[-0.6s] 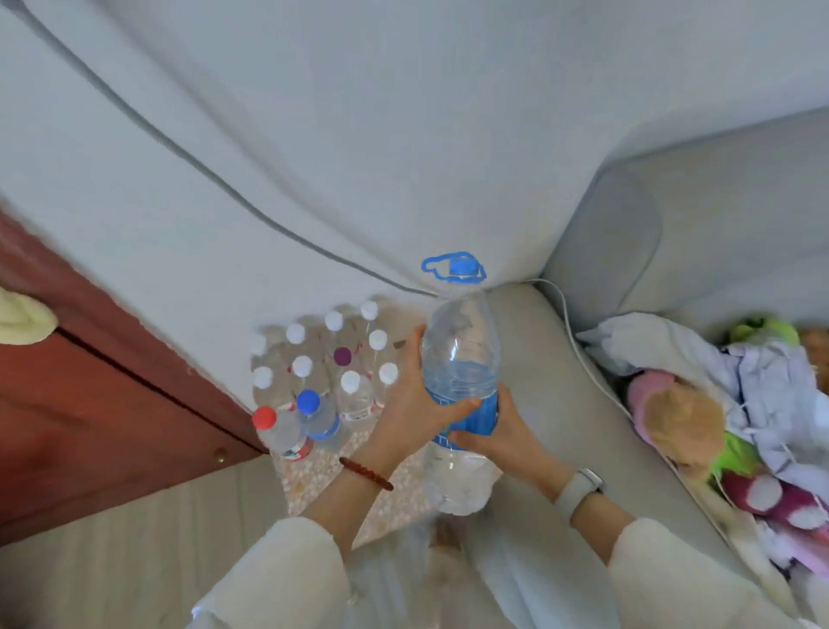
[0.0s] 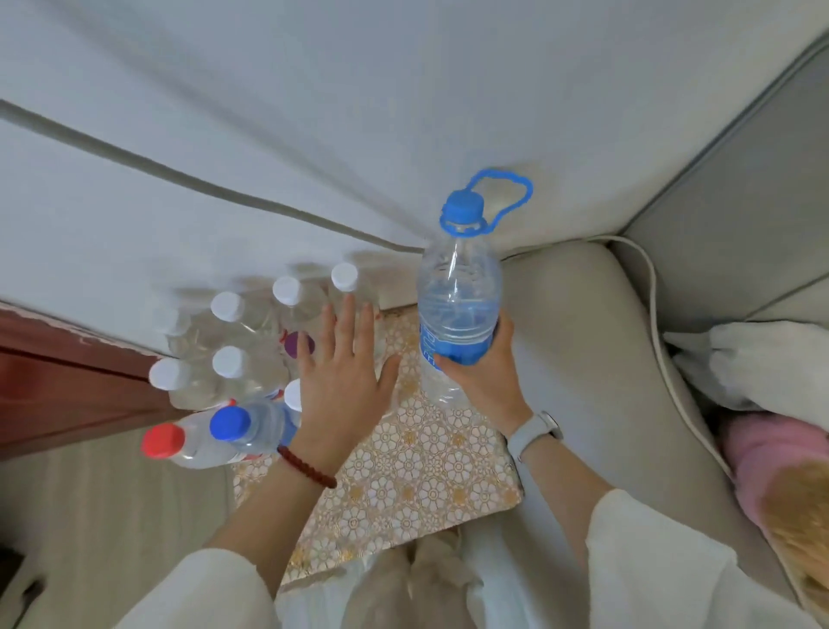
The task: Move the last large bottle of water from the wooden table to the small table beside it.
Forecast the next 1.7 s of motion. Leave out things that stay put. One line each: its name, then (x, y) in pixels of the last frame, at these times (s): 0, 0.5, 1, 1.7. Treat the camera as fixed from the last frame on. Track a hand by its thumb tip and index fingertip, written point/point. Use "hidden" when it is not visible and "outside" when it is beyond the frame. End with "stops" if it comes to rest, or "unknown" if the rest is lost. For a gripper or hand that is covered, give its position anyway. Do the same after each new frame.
large clear water bottle with blue cap and handle: (460, 305) (449, 328) (427, 312) (425, 315)
right hand: (435, 357)/(479, 308) (420, 372)/(466, 320) (404, 364)/(443, 306) (413, 313)/(433, 264)

